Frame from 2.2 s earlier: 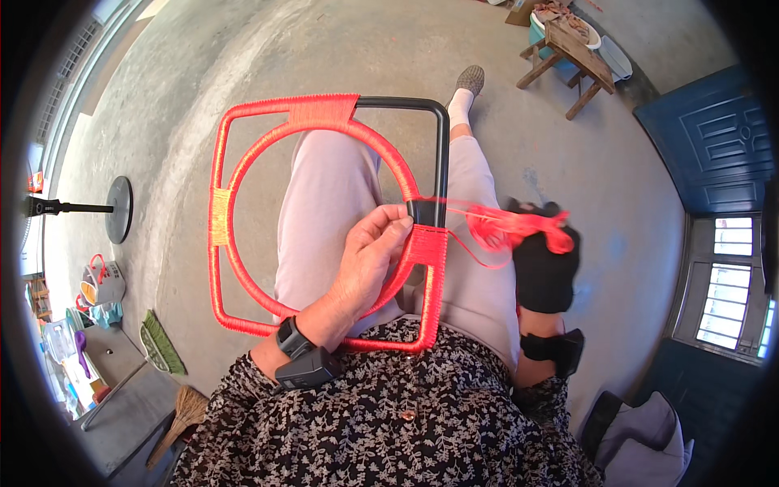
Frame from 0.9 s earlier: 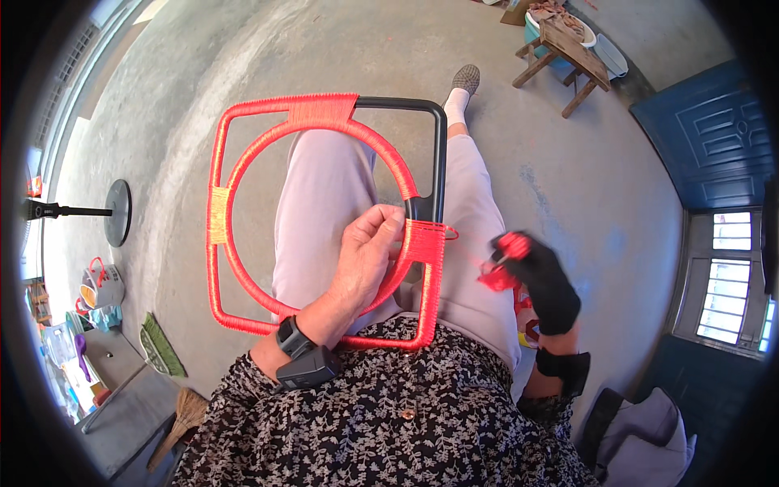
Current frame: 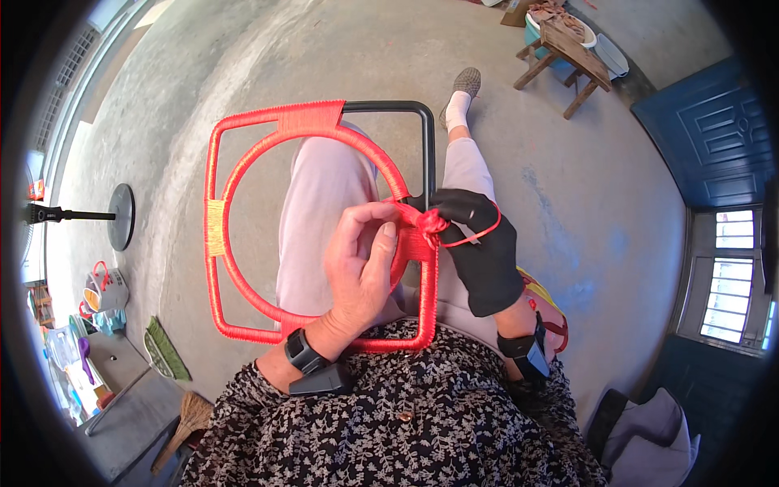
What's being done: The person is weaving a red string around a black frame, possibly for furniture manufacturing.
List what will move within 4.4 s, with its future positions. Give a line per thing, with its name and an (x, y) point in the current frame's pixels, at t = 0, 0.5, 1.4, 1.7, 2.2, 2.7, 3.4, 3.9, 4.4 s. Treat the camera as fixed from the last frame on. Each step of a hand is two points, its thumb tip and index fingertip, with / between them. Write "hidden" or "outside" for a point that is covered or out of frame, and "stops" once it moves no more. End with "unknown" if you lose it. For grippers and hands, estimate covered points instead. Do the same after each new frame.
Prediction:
bundle of red string: (420, 223) (430, 225) (516, 253) (482, 260) (471, 253) (461, 256) (389, 230) (380, 191) (471, 201)
left hand: (388, 225)/(386, 208) (392, 221)/(386, 206) (407, 222)/(407, 226) (410, 225)/(411, 228) (436, 254)/(439, 241) (408, 227)/(412, 240) (369, 203)/(398, 198) (398, 231)/(402, 211) (393, 220)/(406, 212)
right hand: (430, 227)/(434, 205) (463, 240)/(457, 218) (518, 230)/(512, 207) (474, 229)/(464, 237) (463, 225)/(462, 236) (444, 230)/(447, 244) (412, 243)/(425, 192) (444, 226)/(430, 219) (490, 208)/(475, 200)

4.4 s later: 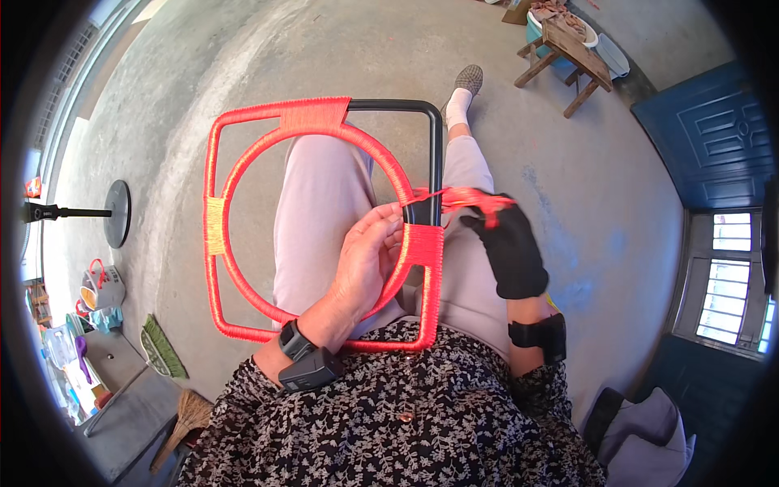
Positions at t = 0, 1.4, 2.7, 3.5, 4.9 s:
black frame wrapped in red string: (320, 224) (324, 225) (339, 217) (328, 220) (322, 220)
bundle of red string: (472, 201) (595, 256) (509, 227) (467, 262) (413, 184)
left hand: (394, 220)/(407, 212) (405, 219)/(414, 232) (412, 220)/(419, 226) (409, 213)/(415, 220) (399, 214)/(406, 209)
right hand: (492, 208)/(476, 199) (608, 234)/(600, 229) (518, 240)/(516, 235) (470, 228)/(458, 243) (470, 201)/(453, 205)

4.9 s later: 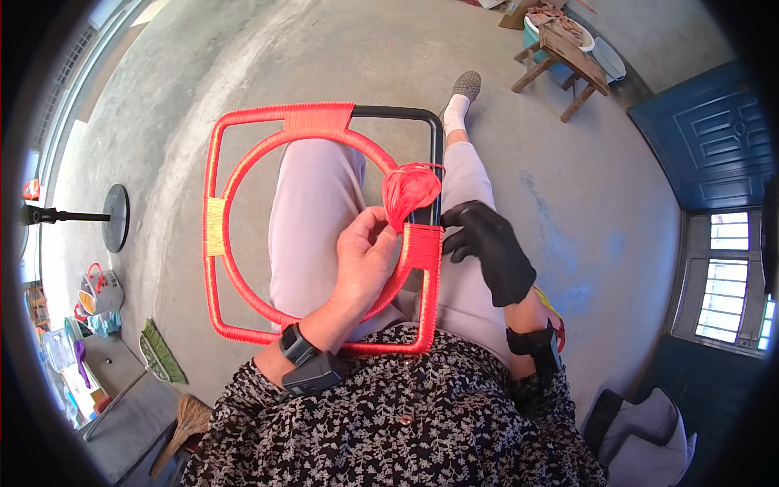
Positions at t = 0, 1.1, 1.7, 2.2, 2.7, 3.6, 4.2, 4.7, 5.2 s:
bundle of red string: (409, 192) (479, 262) (518, 250) (507, 258) (394, 209) (458, 270) (508, 239) (528, 231) (410, 185)
left hand: (395, 221)/(402, 217) (406, 228)/(406, 222) (401, 218)/(408, 230) (402, 227)/(412, 230) (397, 228)/(394, 215) (400, 216)/(403, 215) (430, 234)/(436, 239) (409, 220)/(418, 217) (394, 217)/(399, 210)
right hand: (464, 209)/(448, 212) (465, 244)/(456, 237) (531, 217)/(517, 221) (505, 263)/(499, 249) (426, 234)/(437, 188) (463, 247)/(453, 248) (543, 208)/(533, 214) (521, 206)/(520, 203) (458, 205)/(448, 200)

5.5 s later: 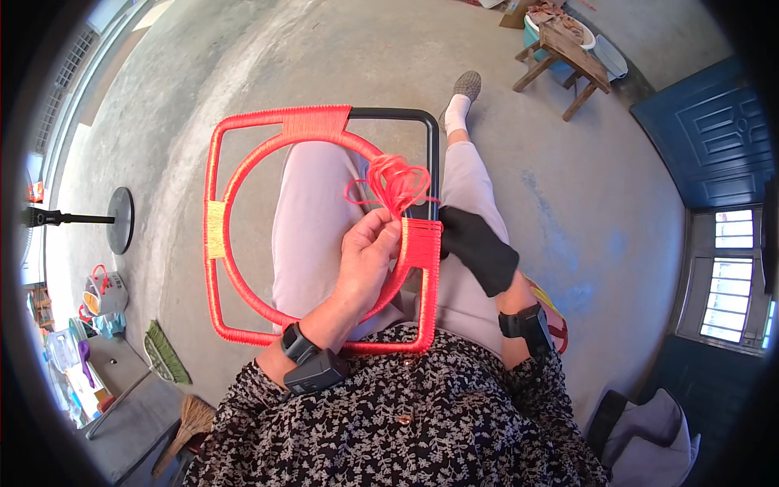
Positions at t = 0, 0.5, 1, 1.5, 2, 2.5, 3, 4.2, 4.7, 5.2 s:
black frame wrapped in red string: (320, 229) (318, 230) (322, 229) (321, 231) (320, 231) (313, 227) (310, 229) (345, 200) (337, 217) (334, 217)
bundle of red string: (396, 184) (559, 251) (473, 254) (555, 262) (463, 239) (446, 230) (419, 236) (454, 257) (573, 293) (433, 300)
left hand: (398, 221)/(405, 221) (400, 222)/(405, 213) (409, 227)/(409, 219) (399, 215)/(408, 222) (401, 221)/(409, 229) (382, 216)/(385, 208) outside (403, 218)/(404, 218) (411, 232)/(417, 250) (401, 226)/(414, 237)
right hand: (434, 232)/(427, 220) (583, 221)/(569, 208) (459, 236)/(458, 256) (570, 230)/(566, 232) (440, 228)/(441, 233) (421, 227)/(422, 236) (400, 238)/(400, 245) (432, 256)/(431, 260) (614, 268)/(601, 253) (433, 304)/(433, 278)

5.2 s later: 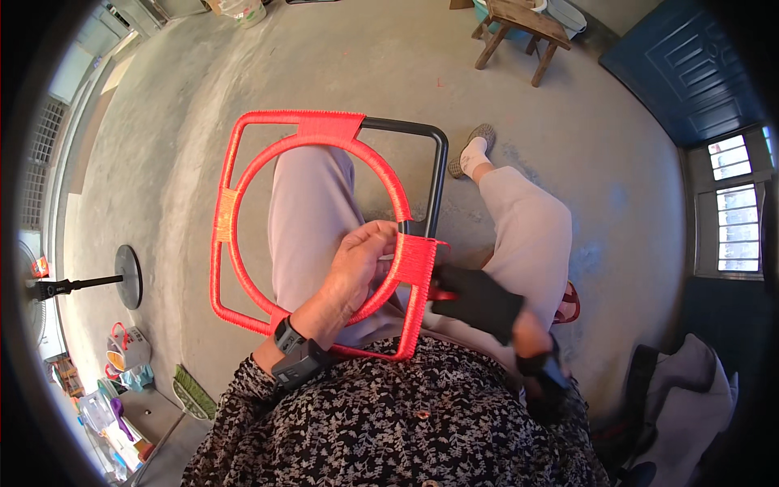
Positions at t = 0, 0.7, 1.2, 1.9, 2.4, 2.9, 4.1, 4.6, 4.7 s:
bundle of red string: (441, 295) (426, 229) (579, 237) (471, 247) (511, 212) (383, 196) (552, 238) (457, 264) (461, 254)
left hand: (392, 226)/(406, 235) (387, 232)/(381, 214) (397, 224)/(406, 233) (427, 247)/(431, 244) (387, 218)/(401, 224) (390, 227)/(394, 216) (399, 229)/(404, 218) (401, 229)/(403, 226) (401, 229)/(402, 227)
right hand: (442, 299)/(438, 272) (423, 231)/(426, 208) (602, 225)/(596, 212) (496, 201)/(485, 220) (495, 194)/(501, 184) (445, 226)/(438, 218) (576, 214)/(560, 202) (457, 234)/(447, 237) (444, 235)/(443, 252)

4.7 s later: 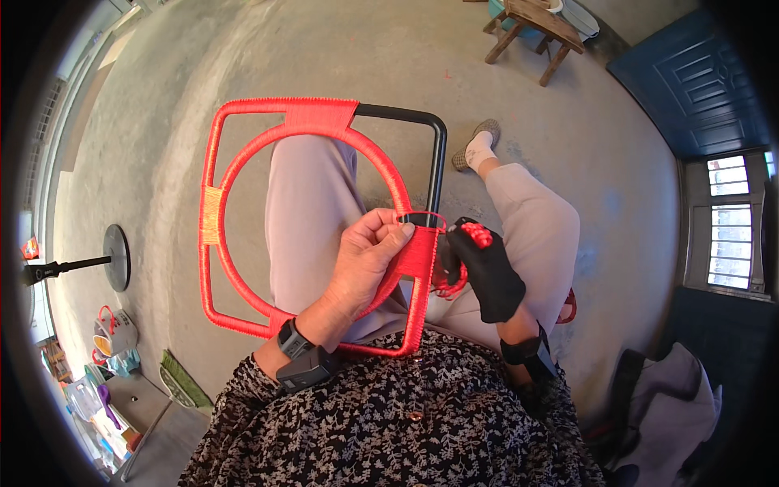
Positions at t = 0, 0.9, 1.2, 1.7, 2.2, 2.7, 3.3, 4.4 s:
bundle of red string: (465, 253) (402, 212) (377, 195) (561, 224) (457, 262) (477, 243) (429, 195) (533, 234)
left hand: (406, 225)/(407, 222) (396, 223)/(405, 223) (386, 223)/(386, 213) (390, 214)/(397, 216) (387, 210)/(397, 211) (424, 232)/(434, 229) (377, 203)/(392, 196) (397, 222)/(396, 220)
right hand: (449, 233)/(446, 250) (412, 242)/(417, 209) (432, 219)/(444, 181) (584, 220)/(576, 212) (456, 237)/(443, 238) (503, 202)/(499, 219) (449, 199)/(457, 178) (563, 200)/(546, 201)

